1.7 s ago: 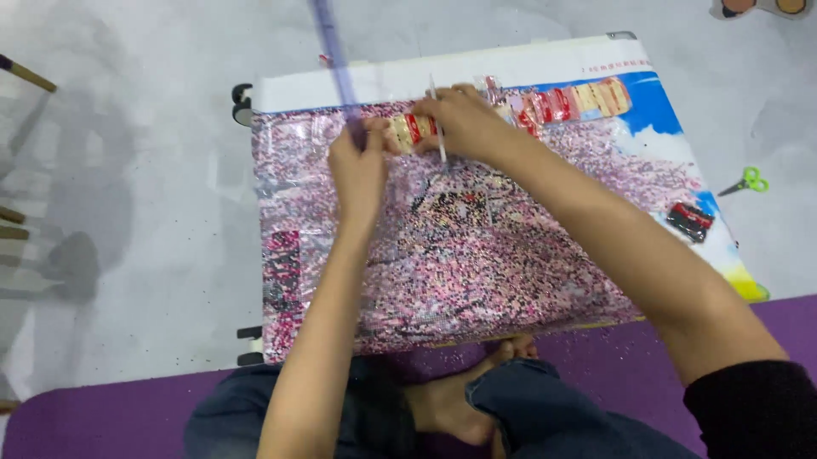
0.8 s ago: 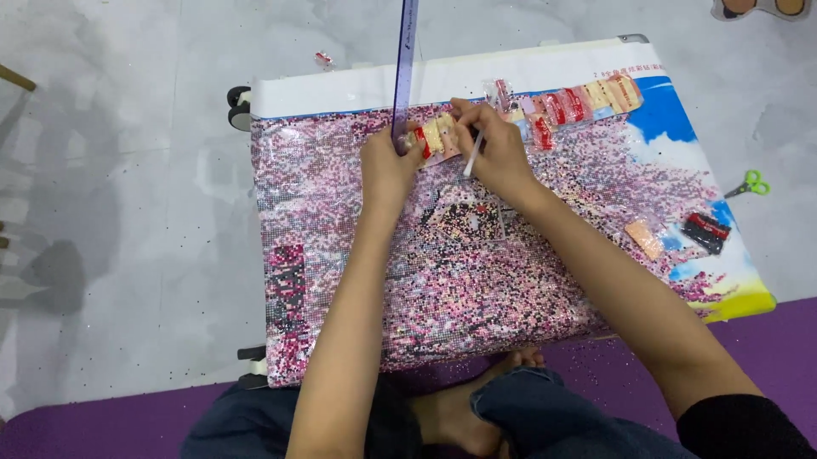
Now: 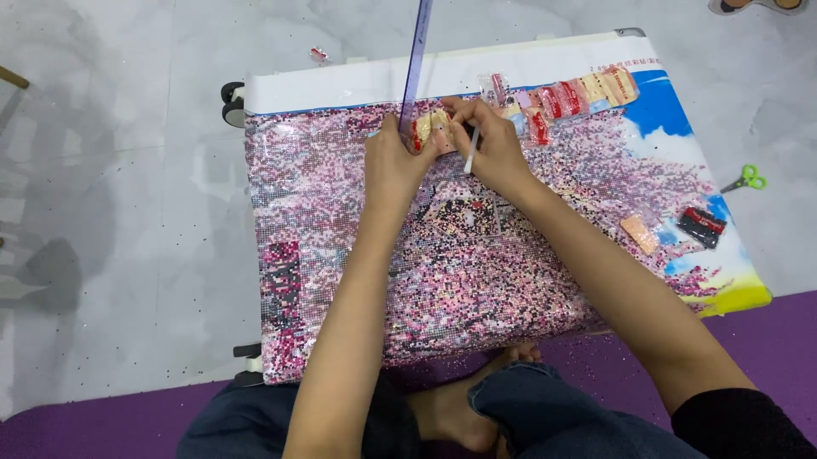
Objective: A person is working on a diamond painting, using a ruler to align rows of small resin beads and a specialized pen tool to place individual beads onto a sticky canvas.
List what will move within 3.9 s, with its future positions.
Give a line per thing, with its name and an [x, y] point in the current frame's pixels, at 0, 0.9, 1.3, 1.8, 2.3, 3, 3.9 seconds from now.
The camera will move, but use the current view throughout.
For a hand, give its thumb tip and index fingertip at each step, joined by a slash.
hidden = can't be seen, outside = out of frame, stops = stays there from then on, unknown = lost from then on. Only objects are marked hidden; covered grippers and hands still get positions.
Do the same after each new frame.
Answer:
translucent purple ruler: [416, 66] [326, 67] [400, 66] [428, 74] [431, 75] [378, 69] [414, 74]
white diamond painting pen: [472, 149] [462, 155] [502, 157] [494, 157] [488, 142] [516, 141] [506, 148]
clear packet of pale yellow beads: [424, 130] [384, 95] [440, 121] [451, 129] [442, 132] [445, 119] [442, 149]
short strip of black and yellow bead packets: [444, 134] [452, 128] [478, 130] stops
left hand: [441, 136]/[409, 135] [375, 106]/[380, 118] [425, 122]/[427, 134] [467, 149]/[449, 108] [454, 148]/[450, 132] [428, 116]/[428, 105] [439, 120]/[448, 124]
right hand: [452, 126]/[455, 126] [438, 135]/[440, 128] [454, 125]/[455, 108] [464, 117]/[468, 124] [446, 130]/[446, 121] [463, 120]/[468, 114] [452, 139]/[457, 134]

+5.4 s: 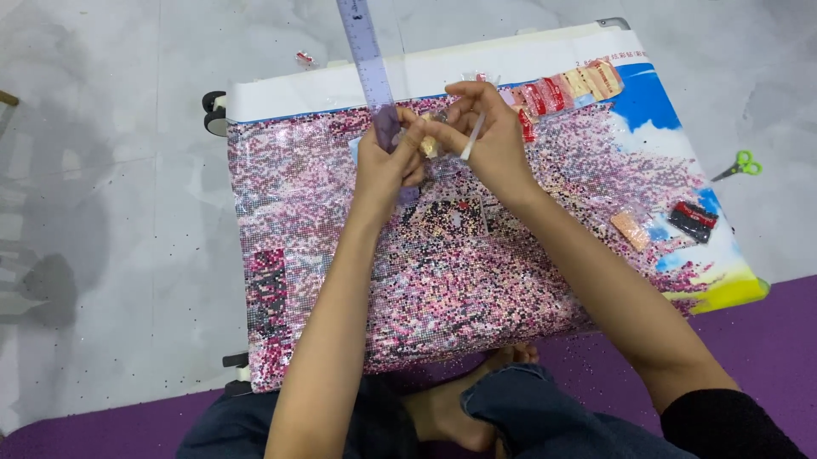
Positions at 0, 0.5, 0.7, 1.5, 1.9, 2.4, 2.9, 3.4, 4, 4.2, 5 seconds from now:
translucent purple ruler: [373, 74] [385, 75] [381, 73] [419, 81] [433, 82] [440, 86] [425, 86] [410, 87] [443, 87] [438, 89] [426, 88]
white diamond painting pen: [472, 136] [482, 137] [509, 120] [522, 180] [517, 193] [514, 197] [522, 187] [529, 175] [535, 163] [538, 163] [529, 172]
clear packet of pale yellow beads: [429, 140] [424, 126] [427, 121] [446, 151] [450, 162] [452, 172] [454, 166] [454, 151] [467, 143] [469, 144] [472, 149]
left hand: [422, 118]/[421, 122] [431, 122]/[413, 138] [423, 119]/[412, 130] [440, 156]/[433, 144] [445, 165]/[440, 149] [446, 173]/[445, 154] [446, 158]/[440, 149] [442, 146]/[431, 146] [455, 161]/[447, 162] [454, 154]/[448, 157] [456, 144]/[447, 149]
right hand: [431, 127]/[448, 106] [441, 111]/[447, 123] [462, 101]/[461, 116] [473, 180]/[471, 171] [472, 189]/[472, 182] [471, 193]/[474, 188] [473, 181]/[476, 177] [476, 165]/[478, 158] [482, 146]/[495, 131] [483, 145]/[491, 134] [483, 138]/[480, 120]

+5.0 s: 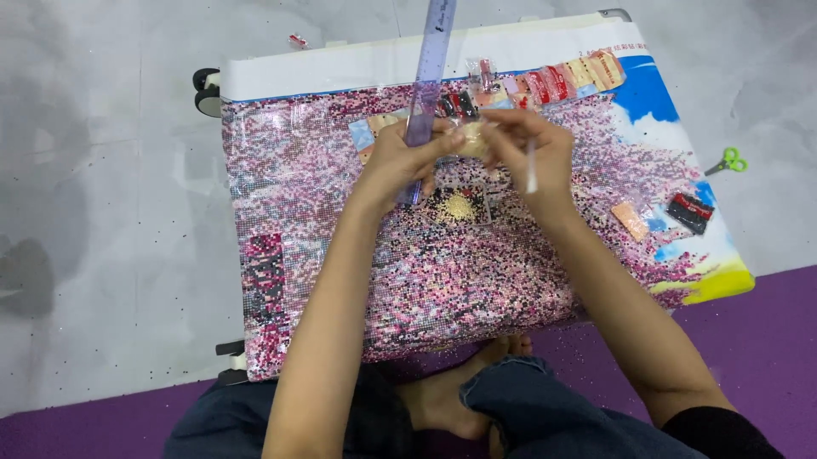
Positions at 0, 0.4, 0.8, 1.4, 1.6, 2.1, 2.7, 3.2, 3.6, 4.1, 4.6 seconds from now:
translucent purple ruler: [430, 74] [376, 67] [364, 52] [382, 53] [391, 58] [371, 63] [346, 55] [333, 66] [358, 73] [360, 78] [339, 87]
white diamond painting pen: [531, 163] [547, 132] [565, 110] [502, 100] [496, 110] [488, 124] [549, 108] [535, 102] [533, 103] stops
clear packet of pale yellow beads: [474, 139] [492, 78] [492, 78] [437, 141] [441, 133] [429, 121] [478, 101] stops
left hand: [460, 132]/[449, 138] [403, 95]/[422, 110] [396, 95]/[413, 105] [424, 104]/[426, 97] [428, 111]/[434, 115] [424, 103]/[418, 102] [440, 134]/[452, 132] [436, 175]/[437, 170] [451, 179]/[454, 168] stops
right hand: [486, 127]/[484, 109] [530, 107]/[550, 70] [557, 68]/[552, 67] [462, 101]/[465, 96] [449, 109]/[451, 101] [441, 110]/[449, 94] [543, 56]/[520, 47] [544, 62]/[483, 86] [542, 63]/[482, 89] stops

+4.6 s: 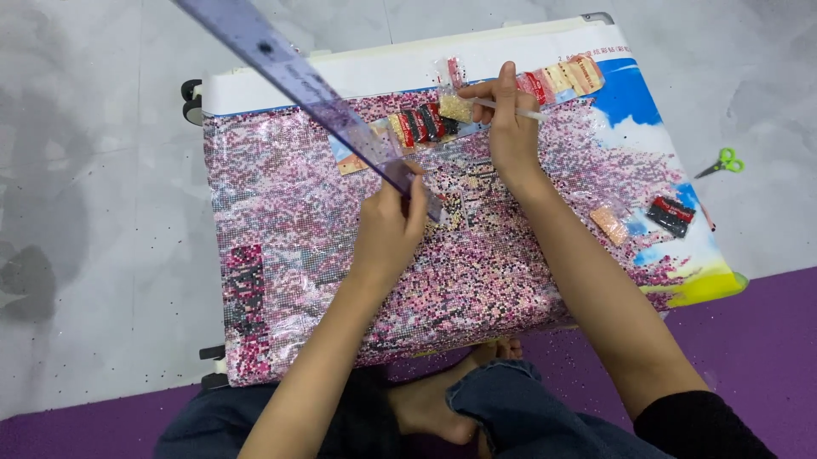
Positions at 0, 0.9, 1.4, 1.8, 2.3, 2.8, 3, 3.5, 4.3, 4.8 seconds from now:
translucent purple ruler: [313, 96] [300, 98] [330, 102] [344, 108] [348, 112] [358, 114] [356, 114] [355, 115] [393, 124] [416, 125]
white diamond painting pen: [506, 108] [502, 171] [492, 180] [495, 176] [486, 182] [482, 183] [484, 185] [486, 185] [500, 200] [486, 218]
left hand: [423, 183]/[426, 173] [417, 176]/[422, 174] [414, 174]/[422, 172] [414, 176]/[421, 173] [413, 176]/[421, 176] [412, 175]/[421, 175] [412, 174]/[421, 174] [412, 174]/[419, 173] [424, 182]/[434, 187] [432, 190]/[437, 195]
right hand: [510, 71]/[459, 99] [480, 139]/[475, 187] [457, 163]/[477, 202] [461, 158]/[478, 204] [441, 172]/[466, 207] [439, 172]/[464, 208] [443, 169]/[467, 208] [443, 172]/[467, 209] [461, 187]/[464, 230] [449, 201]/[463, 234]

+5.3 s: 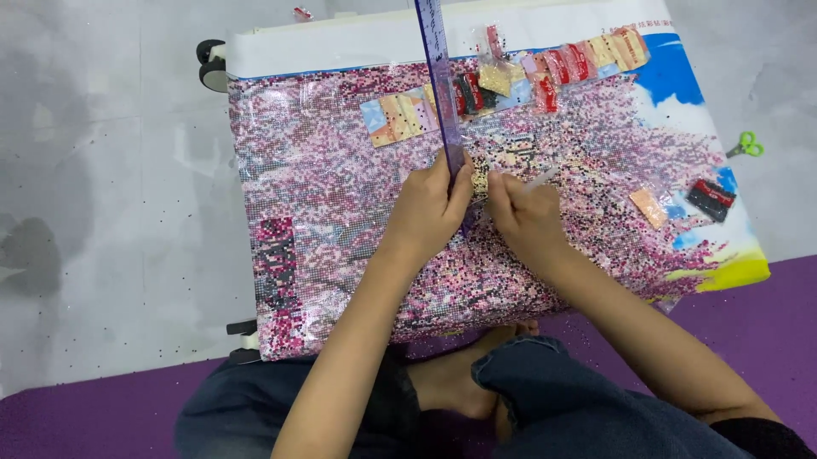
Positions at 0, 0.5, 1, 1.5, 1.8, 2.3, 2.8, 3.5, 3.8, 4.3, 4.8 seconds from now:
translucent purple ruler: [444, 96] [373, 85] [331, 72] [362, 76] [364, 79] [411, 92] [451, 99] [446, 94] [447, 92] [440, 88] [402, 88]
white diamond painting pen: [534, 185] [548, 171] [519, 128] [511, 140] [513, 137] [541, 169] [543, 175] [544, 176] [534, 186] [546, 176] [502, 214]
left hand: [463, 167]/[470, 173] [441, 147]/[453, 153] [416, 139]/[427, 141] [422, 138]/[432, 142] [421, 139]/[433, 143] [458, 153]/[466, 161] [470, 167]/[479, 171] [471, 168]/[476, 174] [469, 167]/[478, 174] [468, 169]/[473, 176] [453, 155]/[462, 161]
right hand: [492, 174]/[495, 215] [525, 143]/[511, 187] [478, 119]/[480, 167] [471, 128]/[480, 173] [472, 127]/[480, 172] [525, 143]/[507, 191] [510, 163]/[504, 211] [498, 175]/[507, 213] [498, 176]/[501, 213] [507, 173]/[503, 209] [473, 193]/[495, 224]

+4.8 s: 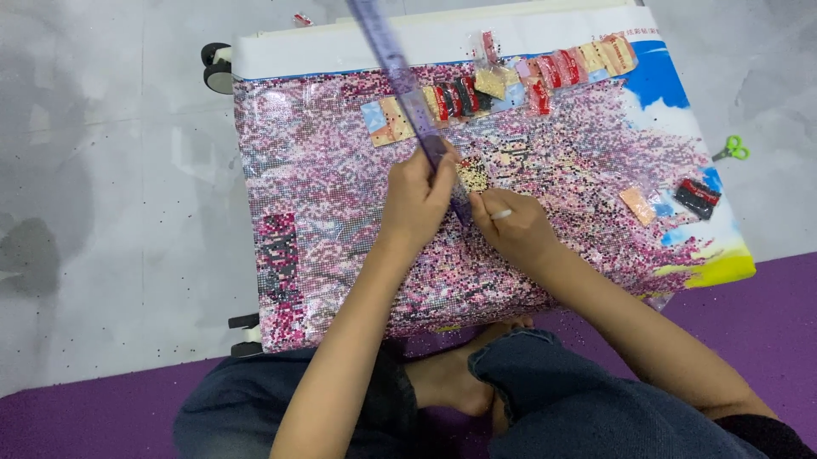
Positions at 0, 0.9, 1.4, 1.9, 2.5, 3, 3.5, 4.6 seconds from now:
translucent purple ruler: [406, 92] [334, 77] [350, 83] [355, 85] [351, 84] [442, 105] [455, 106] [454, 101]
white diamond painting pen: [500, 214] [519, 129] [513, 130] [506, 135] [518, 131] [546, 192] [533, 207] [538, 198]
left hand: [454, 157]/[463, 162] [424, 137]/[434, 139] [424, 136]/[434, 136] [427, 137]/[435, 136] [428, 141]/[439, 146] [469, 170]/[474, 174] stops
right hand: [473, 194]/[494, 224] [485, 117]/[484, 160] [474, 122]/[476, 162] [467, 129]/[473, 166] [522, 99]/[502, 139] [511, 171]/[501, 213] [495, 183]/[500, 218] [499, 182]/[499, 216]

